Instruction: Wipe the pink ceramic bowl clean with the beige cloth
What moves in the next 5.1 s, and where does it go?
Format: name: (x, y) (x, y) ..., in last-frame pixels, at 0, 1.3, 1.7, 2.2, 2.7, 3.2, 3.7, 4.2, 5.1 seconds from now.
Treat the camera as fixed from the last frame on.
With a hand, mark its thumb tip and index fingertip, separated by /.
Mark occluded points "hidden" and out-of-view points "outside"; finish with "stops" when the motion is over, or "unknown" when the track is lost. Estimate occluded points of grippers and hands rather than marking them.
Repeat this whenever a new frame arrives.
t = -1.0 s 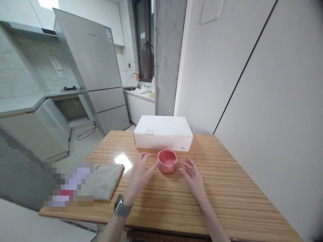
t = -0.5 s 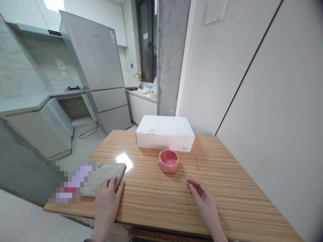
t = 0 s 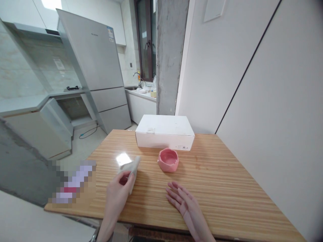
pink ceramic bowl: (168, 160) (168, 160) (169, 160) (169, 160) (169, 162) (171, 169) (168, 169) stops
beige cloth: (130, 172) (202, 183) (202, 177) (204, 177) (206, 176) (188, 163) (178, 169) (178, 169) (175, 175)
left hand: (134, 174)/(133, 175) (161, 165)/(159, 159) (172, 173)/(162, 149) (174, 171)/(166, 151) (173, 173)/(165, 151) (176, 183)/(167, 157) (178, 185)/(165, 156) (177, 179)/(164, 156) (163, 162)/(172, 159)
right hand: (181, 189)/(175, 185) (207, 181)/(204, 175) (205, 178)/(206, 173) (208, 179)/(209, 174) (210, 176)/(210, 172) (186, 167)/(184, 160) (173, 178)/(169, 178) (168, 178)/(170, 181) (175, 192)/(168, 188)

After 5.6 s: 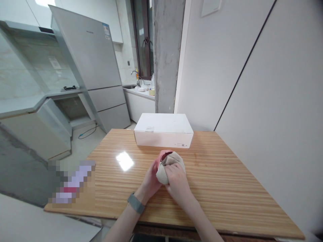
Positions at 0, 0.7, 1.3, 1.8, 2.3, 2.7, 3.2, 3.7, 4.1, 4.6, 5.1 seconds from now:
pink ceramic bowl: (165, 161) (164, 163) (165, 159) (165, 163) (169, 166) (169, 164) (169, 163) (170, 163) (168, 168) (170, 168) (166, 161)
beige cloth: (171, 167) (172, 172) (167, 168) (170, 174) (169, 169) (170, 166) (168, 167) (168, 163) (170, 171) (169, 170) (170, 166)
right hand: (166, 179)/(161, 175) (171, 188)/(163, 183) (162, 179)/(156, 177) (168, 187)/(161, 183) (163, 171)/(164, 180) (163, 166)/(162, 172) (163, 171)/(159, 175) (163, 164)/(161, 168) (163, 164)/(162, 167) (163, 164)/(162, 167) (164, 158)/(164, 157)

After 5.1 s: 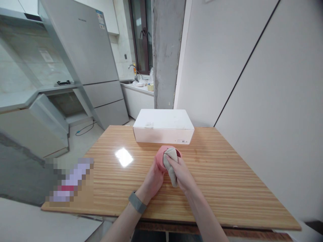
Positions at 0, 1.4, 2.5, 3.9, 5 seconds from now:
pink ceramic bowl: (167, 158) (170, 163) (171, 160) (170, 156) (174, 159)
right hand: (165, 155)/(164, 154) (165, 160)/(164, 161) (166, 158)/(165, 157) (169, 156)/(167, 155) (166, 158)/(164, 156)

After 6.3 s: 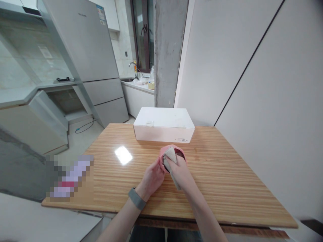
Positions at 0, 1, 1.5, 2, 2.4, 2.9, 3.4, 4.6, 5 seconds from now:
pink ceramic bowl: (172, 159) (170, 159) (172, 161) (169, 165) (169, 158) (167, 166) (166, 166) (163, 163) (163, 160)
beige cloth: (170, 161) (169, 161) (172, 166) (171, 167) (173, 164) (172, 168) (190, 154) (183, 153) (182, 156)
left hand: (161, 157)/(166, 156) (159, 156)/(168, 154) (160, 157)/(167, 158) (160, 156)/(170, 156) (161, 157)/(170, 154) (159, 156)/(170, 155) (157, 157)/(168, 154) (153, 155)/(167, 155) (154, 154)/(165, 151)
right hand: (165, 156)/(163, 156) (164, 157)/(162, 159) (166, 157)/(165, 162) (164, 159)/(162, 164) (168, 154)/(166, 153) (165, 159)/(164, 159) (199, 143)/(192, 141) (186, 151)/(183, 146) (185, 155)/(182, 149)

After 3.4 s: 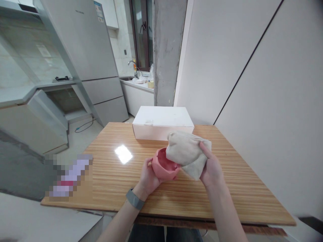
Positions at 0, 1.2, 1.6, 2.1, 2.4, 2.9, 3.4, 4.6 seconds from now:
pink ceramic bowl: (165, 165) (162, 162) (162, 159) (161, 160) (163, 160) (163, 158) (164, 159) (164, 157)
beige cloth: (188, 153) (181, 152) (181, 155) (183, 158) (184, 158) (185, 157) stops
left hand: (155, 156)/(167, 153) (152, 154)/(166, 154) (152, 153)/(163, 150) (147, 153)/(162, 151) (150, 154)/(156, 151) (162, 161)/(152, 147) (161, 159)/(158, 150) (158, 159)/(152, 147)
right hand: (198, 142)/(191, 140) (185, 150)/(182, 145) (183, 154)/(181, 148) (185, 158)/(183, 152) (187, 158)/(185, 152) (186, 159)/(185, 152) (188, 157)/(187, 151) (189, 158)/(188, 151)

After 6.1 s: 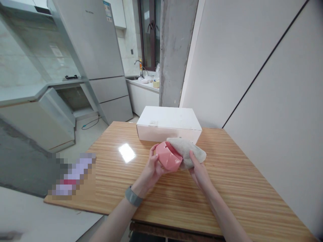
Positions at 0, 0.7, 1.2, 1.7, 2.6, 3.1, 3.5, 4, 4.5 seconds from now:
left hand: (159, 153)/(159, 143) (158, 151)/(170, 148) (156, 153)/(163, 147) (156, 150)/(167, 148) (157, 152)/(170, 152) (154, 151)/(164, 149) (160, 153)/(160, 145) (163, 158)/(160, 147) (159, 152)/(166, 147)
right hand: (190, 149)/(189, 145) (191, 155)/(190, 149) (189, 158)/(187, 152) (192, 157)/(190, 151) (191, 157)/(189, 151) (189, 159)/(189, 152) (194, 158)/(193, 151) stops

